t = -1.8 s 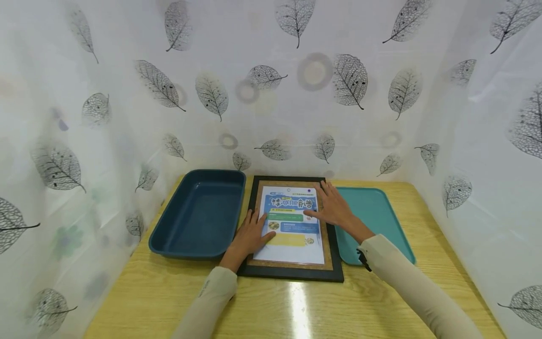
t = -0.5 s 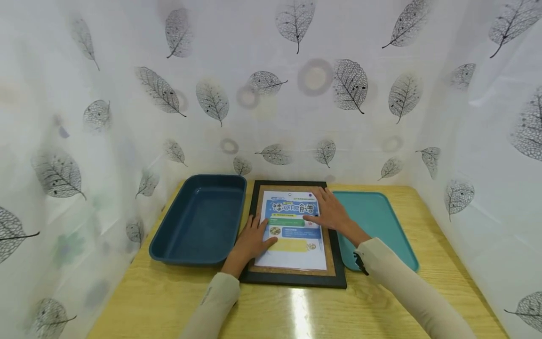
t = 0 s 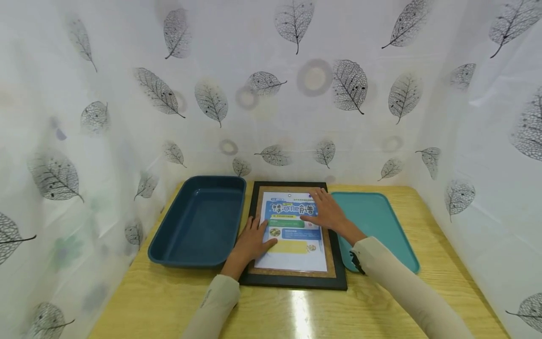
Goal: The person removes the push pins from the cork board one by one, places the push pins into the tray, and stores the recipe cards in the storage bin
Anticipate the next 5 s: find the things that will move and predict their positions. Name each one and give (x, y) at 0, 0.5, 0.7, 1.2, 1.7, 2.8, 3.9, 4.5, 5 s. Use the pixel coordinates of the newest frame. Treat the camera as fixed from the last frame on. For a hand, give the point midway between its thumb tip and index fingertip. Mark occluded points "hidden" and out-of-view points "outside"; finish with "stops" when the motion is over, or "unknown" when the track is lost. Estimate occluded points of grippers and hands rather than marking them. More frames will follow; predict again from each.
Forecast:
right hand: (305, 205) (301, 202) (299, 202) (295, 201) (292, 200) (288, 197) stops

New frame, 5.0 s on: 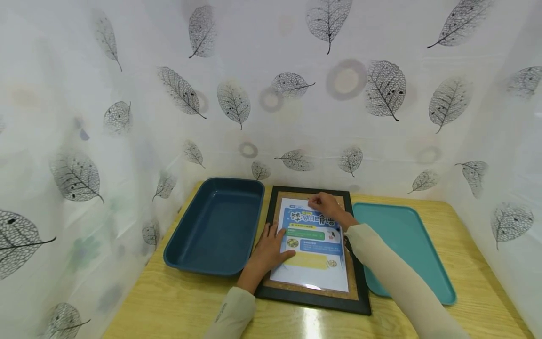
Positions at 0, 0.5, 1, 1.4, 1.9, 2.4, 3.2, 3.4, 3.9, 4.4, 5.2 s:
white push pin: (309, 203) (309, 203) (310, 204) (310, 204) (314, 203) (320, 202) (339, 200) (343, 202) (352, 203) (357, 207) (359, 211)
right hand: (309, 205) (309, 205) (310, 206) (310, 205) (313, 203) (320, 203) (339, 201) (343, 202) (353, 204) (358, 208) (359, 211)

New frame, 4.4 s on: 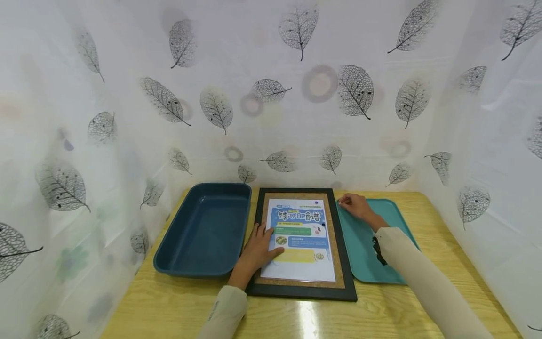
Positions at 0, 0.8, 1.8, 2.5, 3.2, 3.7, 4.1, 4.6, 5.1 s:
right hand: (340, 203) (341, 206) (340, 203) (334, 202) (326, 202) (323, 202) (320, 202) stops

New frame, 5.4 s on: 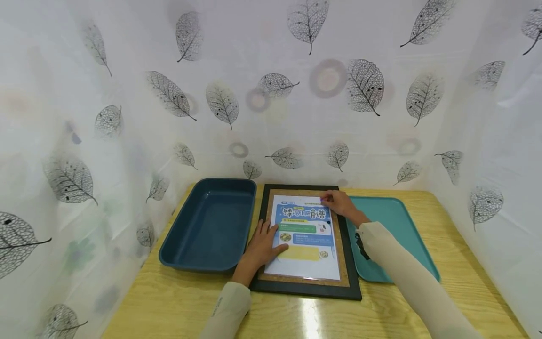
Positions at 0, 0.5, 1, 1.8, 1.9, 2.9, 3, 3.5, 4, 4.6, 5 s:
purple push pin: (322, 201) (322, 200) (322, 201) (322, 201) (323, 201) (330, 200) (331, 201) (341, 203) (349, 204) (349, 206) (349, 209)
right hand: (321, 201) (322, 201) (322, 202) (323, 201) (323, 201) (330, 202) (331, 202) (342, 203) (348, 206) (349, 210) (350, 212)

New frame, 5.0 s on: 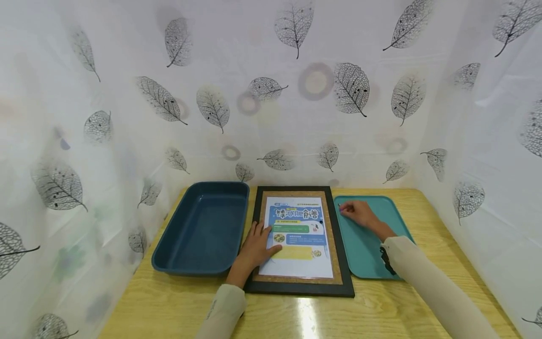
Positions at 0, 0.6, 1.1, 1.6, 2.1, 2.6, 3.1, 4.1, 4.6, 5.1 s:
right hand: (341, 211) (341, 211) (336, 210) (329, 212) (321, 217) (319, 218) (319, 221) (320, 224) stops

